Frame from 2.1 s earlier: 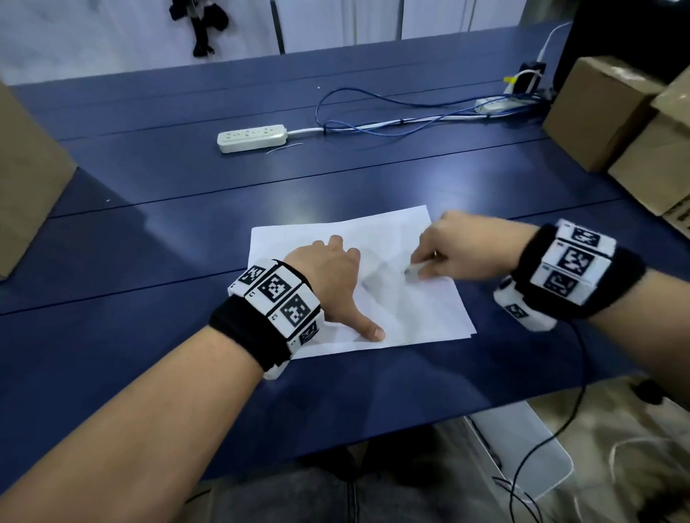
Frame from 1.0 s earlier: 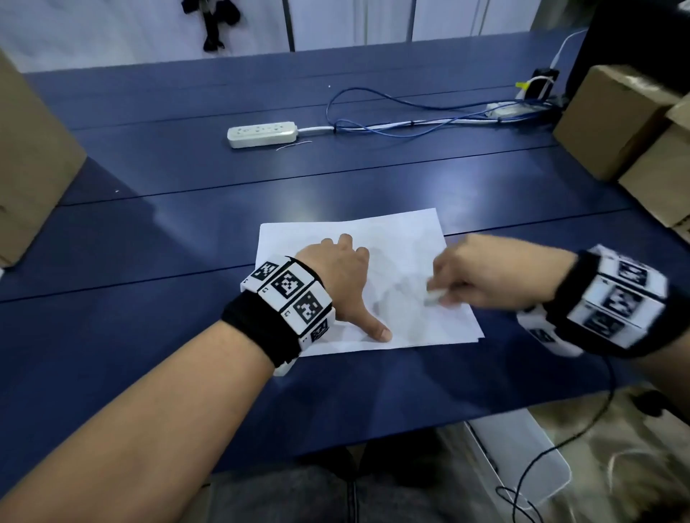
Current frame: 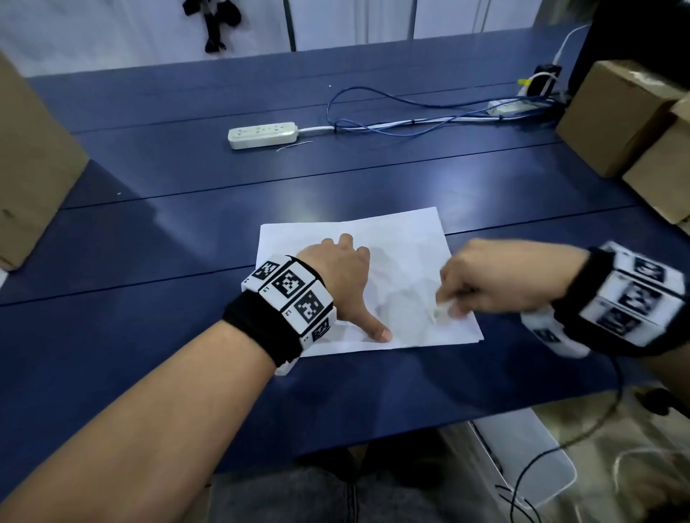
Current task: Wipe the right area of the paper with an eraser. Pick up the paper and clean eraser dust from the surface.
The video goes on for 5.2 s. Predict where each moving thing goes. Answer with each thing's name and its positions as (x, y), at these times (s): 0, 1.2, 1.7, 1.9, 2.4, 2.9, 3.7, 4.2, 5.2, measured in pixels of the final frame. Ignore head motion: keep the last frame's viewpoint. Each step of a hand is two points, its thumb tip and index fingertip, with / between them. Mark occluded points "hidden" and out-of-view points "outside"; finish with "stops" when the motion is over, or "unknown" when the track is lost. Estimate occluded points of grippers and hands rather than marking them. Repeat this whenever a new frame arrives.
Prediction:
white eraser: (443, 310) (454, 319) (439, 274) (449, 294) (451, 322) (440, 310) (448, 318) (449, 312) hidden
left hand: (391, 340)/(355, 274) (392, 339)/(355, 276) (393, 340)/(354, 276) (391, 340)/(354, 275) (392, 340)/(355, 276) (390, 341)/(353, 275) (391, 340)/(353, 274) (391, 341)/(355, 274) (263, 275)/(237, 284)
right hand: (443, 315)/(444, 309) (460, 324)/(460, 322) (439, 285)/(442, 283) (449, 299)/(453, 299) (462, 327)/(455, 325) (449, 313)/(439, 311) (457, 323)/(450, 321) (451, 316)/(451, 310) (445, 245)/(475, 259)

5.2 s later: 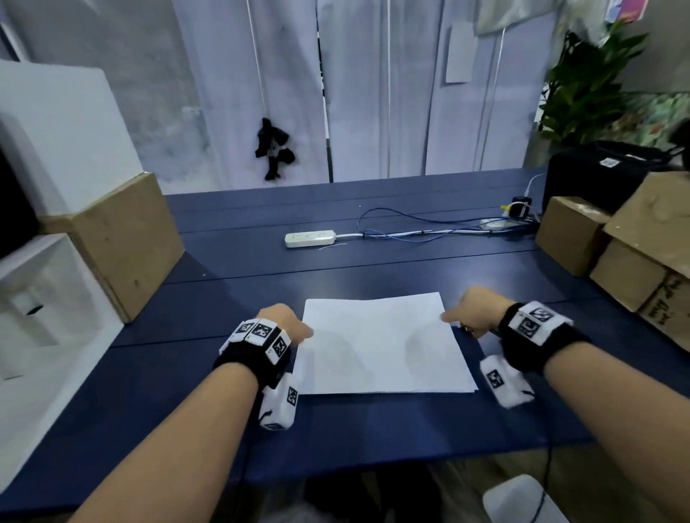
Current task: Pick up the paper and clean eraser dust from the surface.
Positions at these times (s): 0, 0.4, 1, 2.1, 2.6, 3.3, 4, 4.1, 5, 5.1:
white sheet of paper: (379, 343) (380, 344) (410, 393) outside outside outside outside (496, 522) outside outside
left hand: (308, 332)/(290, 337) (344, 340)/(320, 339) (349, 367)/(332, 383) outside outside/(446, 517) (459, 513)/(444, 509) (446, 509)/(439, 512) (444, 507)/(437, 509) (476, 522)/(462, 516) outside
right hand: (444, 316)/(466, 327) (421, 315)/(434, 308) (480, 373)/(471, 370) outside (474, 514)/(456, 487) outside/(471, 493) outside outside (483, 516)/(470, 483) outside/(495, 494)

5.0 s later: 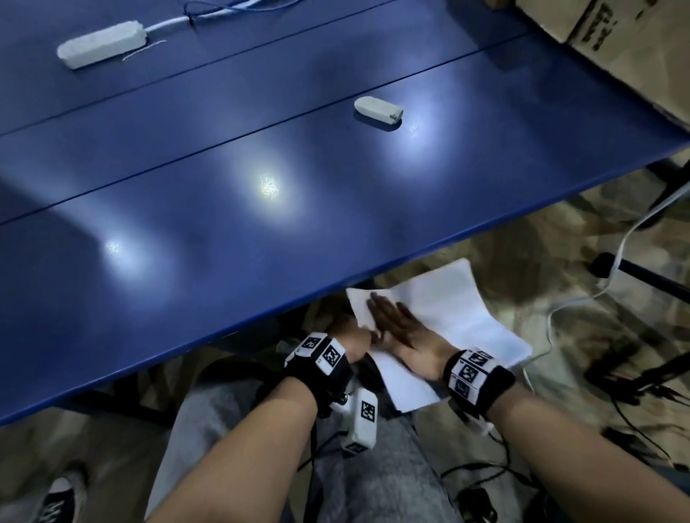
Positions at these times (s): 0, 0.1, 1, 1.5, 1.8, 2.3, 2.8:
white sheet of paper: (437, 332) (409, 344) (415, 337) (410, 338) (405, 344) (403, 359) (181, 171)
left hand: (378, 333)/(370, 329) (373, 338)/(363, 339) (369, 331)/(361, 340) (364, 332)/(349, 332) (366, 332)/(352, 335) (330, 351)/(313, 351) (27, 191)/(43, 207)
right hand: (378, 330)/(370, 303) (409, 325)/(400, 302) (425, 304)/(424, 295) (425, 299)/(432, 297) (428, 338)/(437, 339) (477, 315)/(476, 323) (338, 103)/(355, 119)

